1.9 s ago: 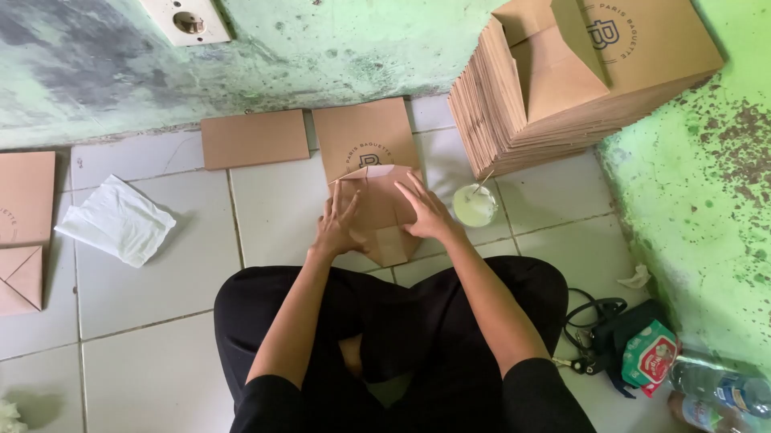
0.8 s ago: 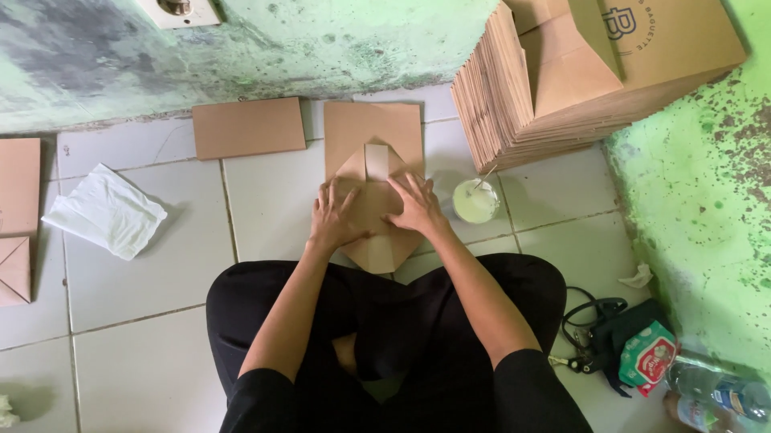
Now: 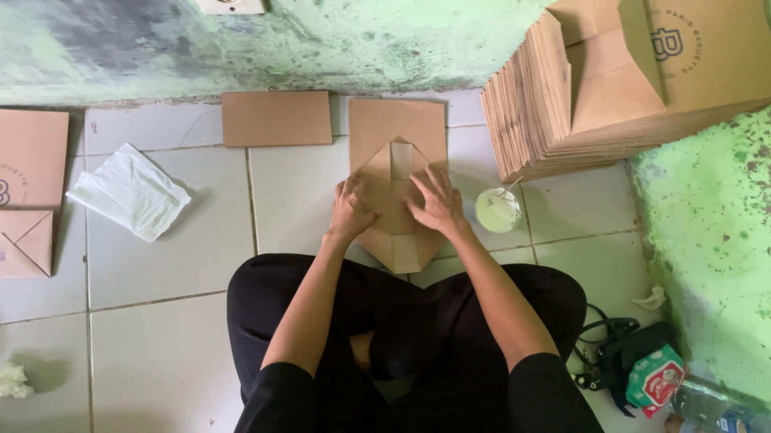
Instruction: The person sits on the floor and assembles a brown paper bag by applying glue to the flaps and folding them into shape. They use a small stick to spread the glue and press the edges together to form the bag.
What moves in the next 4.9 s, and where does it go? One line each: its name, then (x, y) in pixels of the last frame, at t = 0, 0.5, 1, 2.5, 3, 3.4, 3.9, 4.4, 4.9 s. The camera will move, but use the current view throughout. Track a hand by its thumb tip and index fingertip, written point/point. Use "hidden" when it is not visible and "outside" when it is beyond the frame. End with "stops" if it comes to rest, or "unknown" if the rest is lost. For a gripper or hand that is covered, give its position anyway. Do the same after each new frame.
brown paper bag: (400, 185) (380, 174) (380, 174) (380, 174) (380, 174) (380, 174) (380, 174) (380, 174) (390, 178)
stack of rectangular cardboard pieces: (276, 119) (276, 119) (277, 119) (223, 359) outside outside outside outside hidden
left hand: (380, 216)/(369, 184) (292, 139)/(264, 142) (252, 131)/(251, 146) outside outside outside (284, 398)/(263, 393) (364, 231)/(359, 214) (394, 217)/(365, 175)
right hand: (405, 199)/(408, 175) (345, 140)/(354, 123) (315, 112)/(331, 117) (243, 353)/(230, 330) outside outside (224, 399)/(200, 383) (412, 214)/(407, 197) (410, 204)/(414, 172)

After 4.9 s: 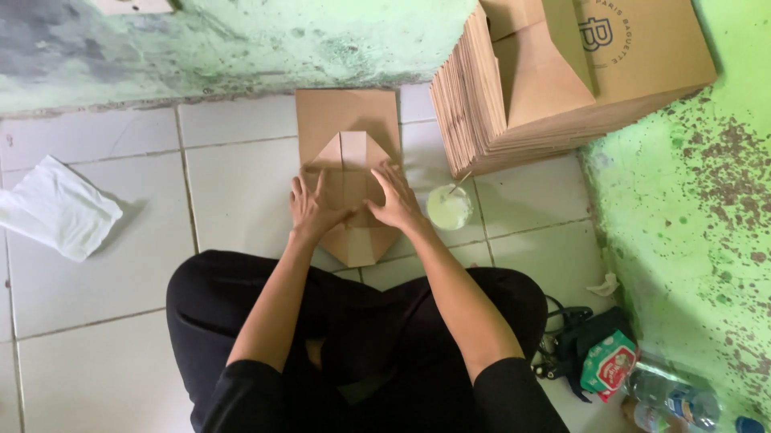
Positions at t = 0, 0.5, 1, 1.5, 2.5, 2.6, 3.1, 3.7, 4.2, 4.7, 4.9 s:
left hand: (353, 217)/(324, 172) (322, 212)/(341, 178) (298, 200)/(307, 173) (301, 191)/(326, 164) (346, 206)/(345, 182) (355, 207)/(353, 185) (400, 240)/(395, 225) (426, 263)/(435, 245) (440, 245)/(432, 217) stops
right hand: (369, 203)/(374, 170) (370, 207)/(359, 180) (404, 196)/(396, 180) (400, 210)/(393, 181) (404, 202)/(398, 179) (404, 196)/(401, 174) (476, 192)/(494, 184) (462, 185)/(466, 177) (465, 179)/(465, 173) (467, 185)/(464, 180) (468, 187)/(462, 183)

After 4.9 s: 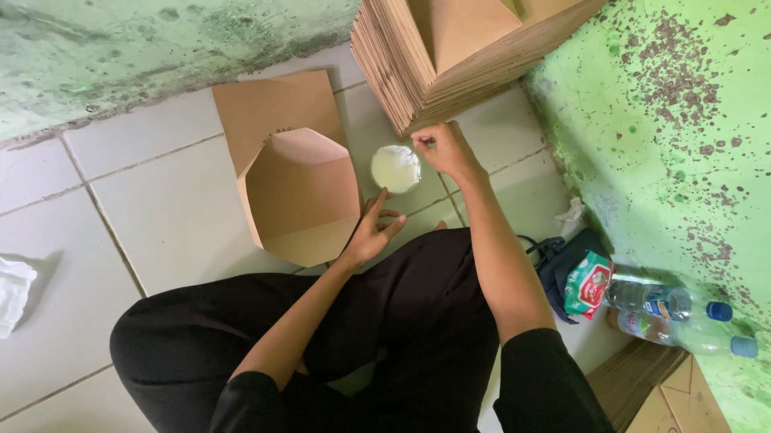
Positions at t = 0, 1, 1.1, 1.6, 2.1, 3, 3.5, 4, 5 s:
small glue stick: (413, 148) (422, 147) (416, 147) (275, 191) (264, 201) (266, 208) (276, 188) (264, 204) (332, 187)
left hand: (405, 217)/(384, 190) (332, 218)/(322, 213) (326, 219)/(315, 224) (336, 238)/(308, 227) (342, 241)/(310, 225) (352, 254)/(312, 231) (352, 252)/(311, 227) (353, 253)/(311, 228) (365, 244)/(326, 225)
right hand: (415, 146)/(407, 144) (440, 136)/(443, 117) (435, 136)/(439, 120) (283, 185)/(283, 176) (268, 197)/(268, 192) (269, 204)/(271, 201) (283, 181)/(284, 176) (269, 197)/(274, 193) (338, 186)/(341, 188)

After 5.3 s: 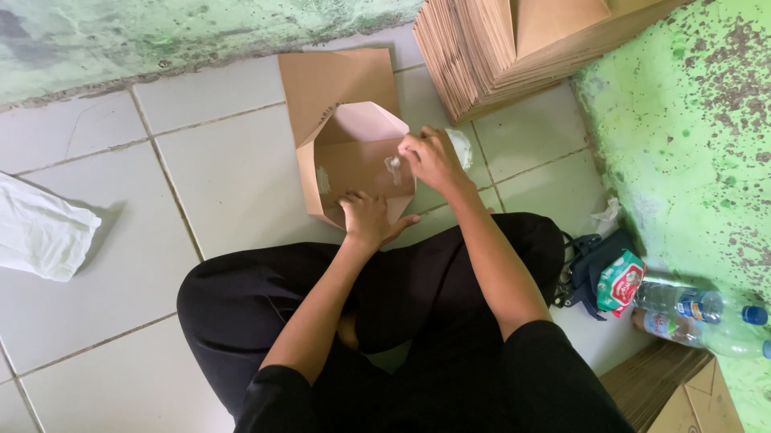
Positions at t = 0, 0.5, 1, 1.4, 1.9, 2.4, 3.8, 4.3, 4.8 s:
small glue stick: (399, 158) (395, 153) (394, 150) (401, 167) (403, 171) (395, 170) (368, 162) stops
left hand: (419, 219)/(377, 199) (419, 219)/(376, 199) (419, 222)/(378, 198) (418, 221)/(378, 196) (418, 221)/(379, 196) (417, 221)/(378, 194) (409, 232)/(367, 205) (416, 229)/(364, 205) (417, 229)/(364, 205)
right hand: (403, 153)/(407, 155) (401, 148)/(404, 151) (400, 147)/(404, 151) (405, 158)/(409, 161) (401, 162)/(408, 164) (395, 162)/(400, 165) (368, 151)/(367, 146) (359, 148)/(360, 147) (361, 149)/(366, 148)

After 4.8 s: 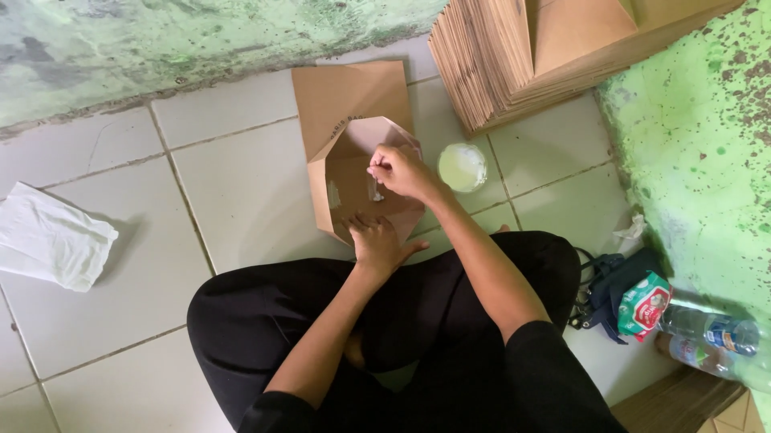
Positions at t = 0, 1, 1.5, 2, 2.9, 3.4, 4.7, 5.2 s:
small glue stick: (376, 188) (369, 189) (380, 188) (378, 189) (370, 164) (375, 160) (472, 139) (476, 171)
right hand: (372, 169)/(377, 168) (365, 172)/(369, 170) (370, 169)/(378, 165) (371, 175)/(378, 172) (375, 145)/(368, 142) (379, 147)/(375, 149) (482, 120)/(484, 117) (461, 162)/(460, 156)

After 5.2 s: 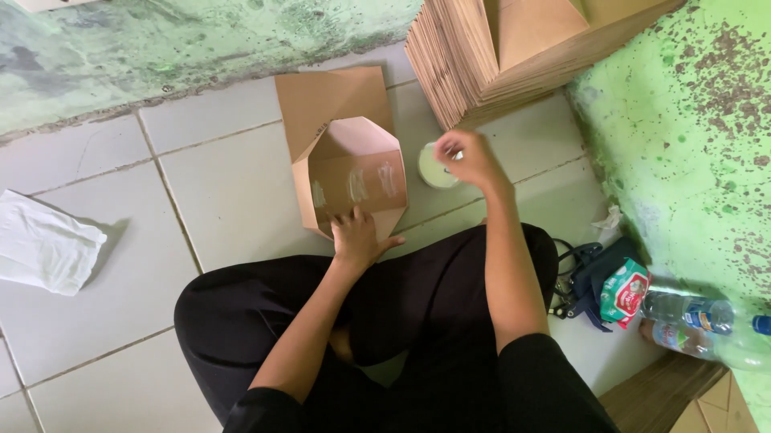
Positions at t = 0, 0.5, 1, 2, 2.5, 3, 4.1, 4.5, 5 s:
brown paper bag: (343, 156) (344, 159) (344, 164) (343, 165) (346, 168) (346, 164) (345, 167) (353, 178) (357, 172)
left hand: (405, 243)/(362, 223) (387, 235)/(372, 224) (313, 202)/(321, 194) (319, 213)/(306, 163) (328, 225)/(305, 162) (324, 229)/(321, 174) (336, 238)/(324, 175) (340, 245)/(329, 193) (342, 219)/(327, 168)
right hand: (436, 154)/(434, 149) (381, 191)/(376, 176) (380, 190)/(374, 177) (336, 229)/(311, 218) (328, 239)/(309, 198) (345, 207)/(331, 189) (397, 207)/(392, 207) (470, 145)/(486, 128) (456, 146)/(460, 143)

